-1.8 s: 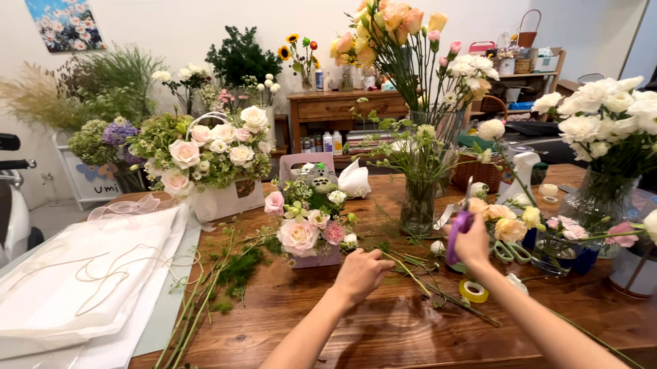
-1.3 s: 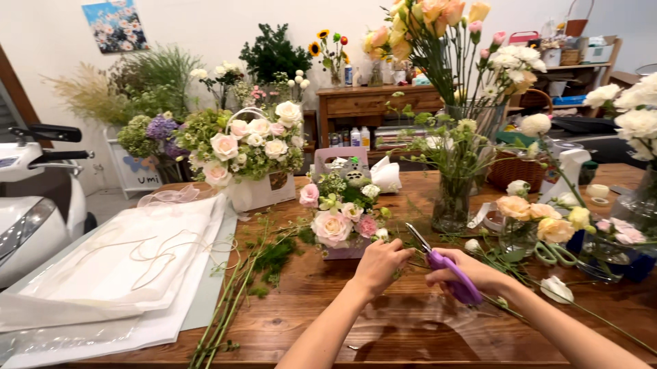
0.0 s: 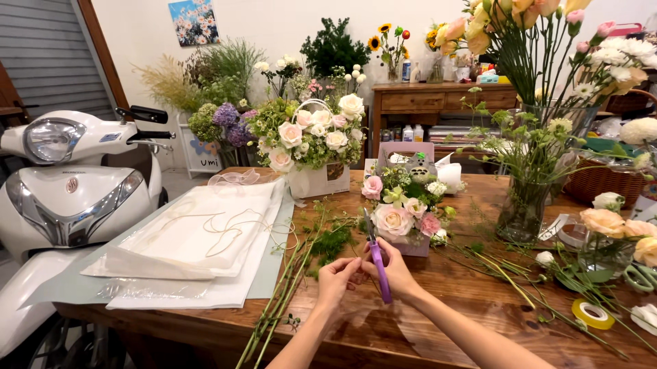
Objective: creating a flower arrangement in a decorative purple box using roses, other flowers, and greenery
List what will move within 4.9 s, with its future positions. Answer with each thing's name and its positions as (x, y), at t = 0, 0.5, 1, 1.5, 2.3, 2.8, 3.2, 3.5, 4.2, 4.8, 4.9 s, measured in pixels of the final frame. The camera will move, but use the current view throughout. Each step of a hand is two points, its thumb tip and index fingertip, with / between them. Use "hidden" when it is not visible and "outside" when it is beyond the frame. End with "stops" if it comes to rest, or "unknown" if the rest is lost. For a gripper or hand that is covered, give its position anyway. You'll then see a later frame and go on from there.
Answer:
purple-handled scissors: (378, 260) (414, 271) (426, 275) (426, 274) (400, 262) (379, 265) (388, 266) (419, 270) (427, 267) stops
thin green flower sprig: (334, 251) (322, 227) (340, 221) (345, 222) (339, 228) (327, 234) (330, 233) (326, 206) (337, 208) stops
left hand: (360, 262)/(361, 260) (331, 235)/(334, 237) (359, 229)/(363, 227) (360, 242)/(369, 227) (344, 231)/(344, 231) (344, 242)/(344, 241) (342, 242)/(342, 242) (338, 208)/(338, 207) (363, 209)/(362, 209) stops
right hand: (356, 262)/(365, 253) (406, 293)/(406, 284) (421, 312)/(420, 298) (421, 311)/(419, 297) (386, 292)/(406, 272) (370, 294)/(390, 269) (382, 291)/(401, 272) (417, 298)/(430, 279) (425, 300)/(438, 285) stops

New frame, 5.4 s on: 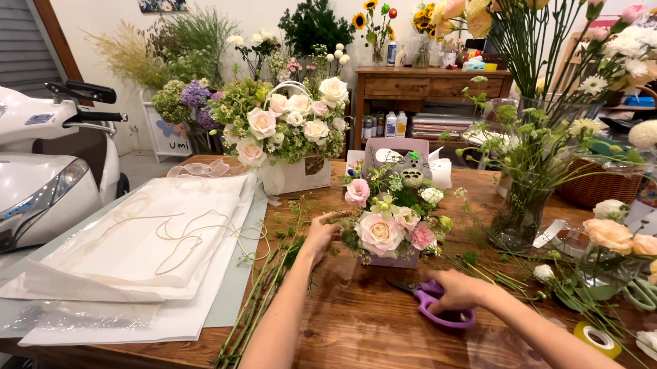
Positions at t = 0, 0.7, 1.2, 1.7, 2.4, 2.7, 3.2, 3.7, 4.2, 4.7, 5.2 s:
thin green flower sprig: (334, 217) (334, 217) (330, 218) (338, 217) (338, 216) (340, 218) (341, 221) (347, 223) hidden hidden hidden
left hand: (343, 227)/(350, 213) (348, 219)/(346, 209) (321, 214)/(336, 201) (353, 220)/(355, 209) (349, 214)/(349, 210) (349, 213)/(348, 211) (355, 219)/(354, 216) (359, 224)/(362, 222) (361, 222)/(362, 227) (363, 227)/(360, 231) (363, 229)/(363, 227)
right hand: (427, 313)/(427, 289) (371, 265)/(365, 255) (349, 206)/(348, 208) (350, 205)/(348, 206) (357, 213)/(347, 209) (362, 225)/(350, 214) (361, 230)/(359, 223) (362, 233)/(364, 222) (362, 236)/(365, 222) (364, 235)/(366, 221) (365, 234)/(367, 217)

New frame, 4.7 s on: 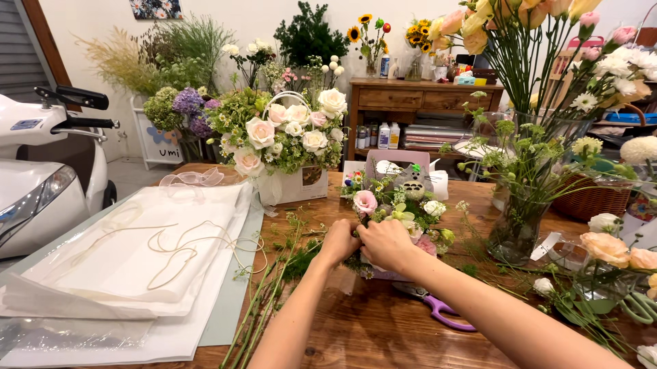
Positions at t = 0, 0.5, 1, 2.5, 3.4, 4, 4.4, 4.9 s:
thin green flower sprig: hidden hidden hidden hidden hidden (338, 233) (330, 224) (317, 234)
left hand: (363, 239)/(360, 243) (362, 241)/(362, 238) (363, 235)/(361, 231) (364, 243)/(360, 235) (365, 240)/(363, 234) (344, 234)/(355, 227) (341, 205)/(343, 213) (318, 238)/(321, 235)
right hand: (365, 248)/(366, 233) (366, 247)/(367, 229) (371, 242)/(370, 226) (371, 244)/(372, 229) (368, 245)/(372, 230) (355, 250)/(355, 231) (393, 258)/(382, 267) (466, 304)/(468, 303)

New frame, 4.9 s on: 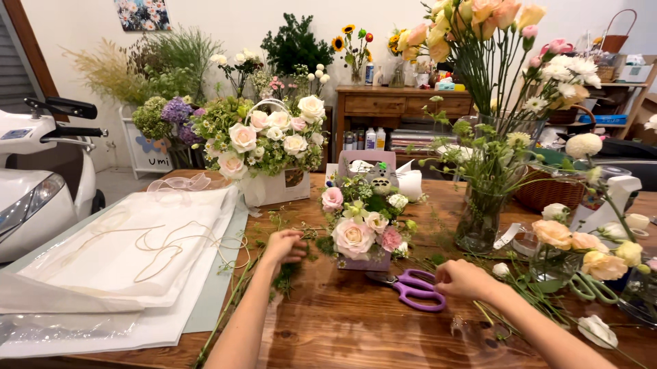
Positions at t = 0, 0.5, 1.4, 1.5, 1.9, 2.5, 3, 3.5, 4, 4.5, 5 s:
thin green flower sprig: (298, 230) (310, 237) (314, 227) (316, 228) (317, 218) (319, 222) (320, 222) (320, 225) (318, 223) (316, 223) (321, 217)
left hand: (298, 234)/(301, 231) (326, 258)/(334, 252) (317, 218)/(317, 218) (317, 221)/(317, 220) (305, 200)/(325, 207) (330, 223)/(337, 216) (327, 225)/(328, 218) (328, 228)/(332, 220) (334, 228)/(337, 222) (330, 220)/(329, 217) (338, 213)/(336, 208)
right hand: (434, 289)/(437, 289) (420, 290)/(414, 277) (400, 276)/(404, 260) (399, 276)/(404, 258) (395, 270)/(397, 255) (395, 275)/(398, 256) (398, 277)/(396, 267) (363, 231)/(355, 236) (331, 200)/(321, 202) (333, 208)/(327, 202) (329, 212)/(329, 212)

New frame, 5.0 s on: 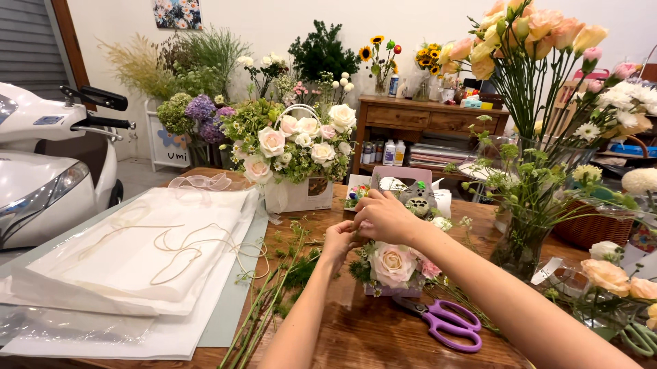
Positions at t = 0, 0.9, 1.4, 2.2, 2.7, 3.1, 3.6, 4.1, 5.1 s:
thin green flower sprig: (347, 234) (353, 240) (345, 232) (352, 222) (351, 230) (345, 242) (337, 245) stops
left hand: (365, 232)/(364, 226) (370, 247)/(359, 242) (353, 235)/(348, 233) (356, 223)/(357, 222) (354, 224)/(355, 223) (354, 238)/(352, 237) (342, 233)/(338, 225) (352, 252)/(350, 251) (345, 259)/(345, 260)
right hand: (359, 232)/(359, 231) (442, 221)/(430, 217) (389, 257)/(379, 252) (361, 257)/(359, 243) (352, 257)/(355, 250) (362, 249)/(367, 255) (375, 262)/(373, 259) (370, 259)/(365, 251) (365, 268)/(361, 253)

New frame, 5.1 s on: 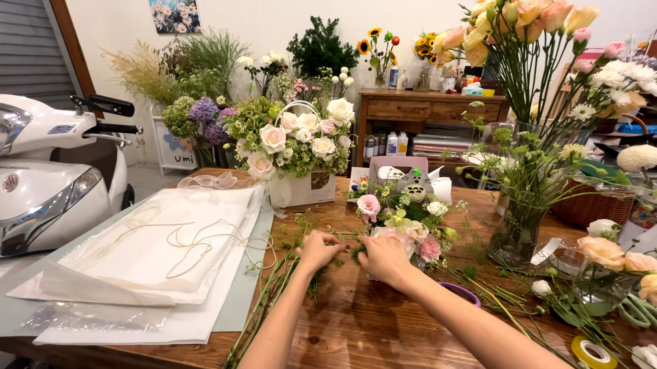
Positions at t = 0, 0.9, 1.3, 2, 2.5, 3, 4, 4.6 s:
purple-handled scissors: (452, 294) (452, 294) (452, 294) (442, 298) (439, 311) (374, 309) (372, 291) (370, 288)
left hand: (343, 247)/(344, 247) (362, 237)/(352, 236) (348, 231)/(348, 229) (330, 232)/(333, 233) (338, 230)/(339, 223) (349, 241)/(355, 230) (351, 238)/(351, 242) (350, 238)/(349, 242)
right hand: (362, 254)/(358, 240) (381, 252)/(377, 252) (365, 253)/(358, 243) (455, 310)/(446, 290) (428, 316)/(426, 297) (359, 309)/(363, 304) (360, 272)/(360, 281) (356, 271)/(357, 281)

